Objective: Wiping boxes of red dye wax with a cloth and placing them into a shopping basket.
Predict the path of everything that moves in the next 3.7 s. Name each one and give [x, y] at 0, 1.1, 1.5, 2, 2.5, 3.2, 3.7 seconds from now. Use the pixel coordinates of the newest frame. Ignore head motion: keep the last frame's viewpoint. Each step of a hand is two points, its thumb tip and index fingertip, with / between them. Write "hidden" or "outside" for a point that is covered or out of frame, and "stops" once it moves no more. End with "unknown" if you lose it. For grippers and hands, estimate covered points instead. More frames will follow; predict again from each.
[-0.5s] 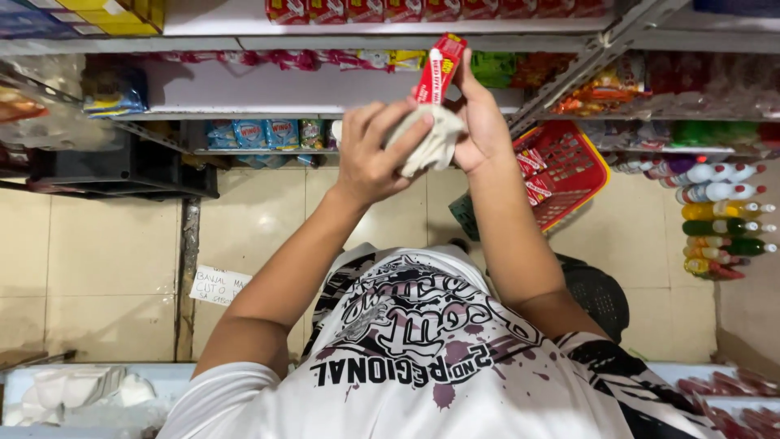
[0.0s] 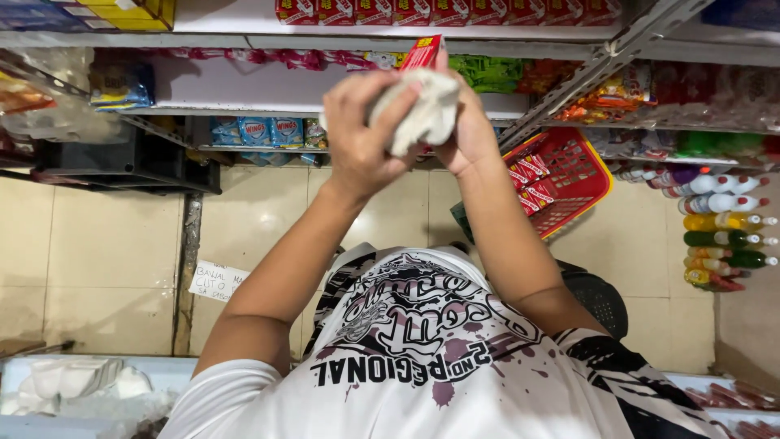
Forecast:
red dye wax box: [420, 71] [427, 121] [432, 93] [430, 90] [427, 85] [422, 91] [430, 75]
white cloth: [420, 112] [430, 87] [442, 144] [430, 135] [432, 124] [425, 123] [392, 147]
left hand: [432, 117]/[417, 84] [427, 113]/[432, 63] [448, 161]/[457, 128] [430, 154]/[431, 118] [422, 148]/[438, 116] [432, 137]/[432, 113] [378, 171]/[392, 139]
right hand: [448, 68]/[434, 70] [464, 73]/[427, 60] [469, 63]/[420, 61] [471, 70]/[421, 56] [417, 142]/[446, 67] [458, 88]/[427, 71] [454, 47]/[410, 42]

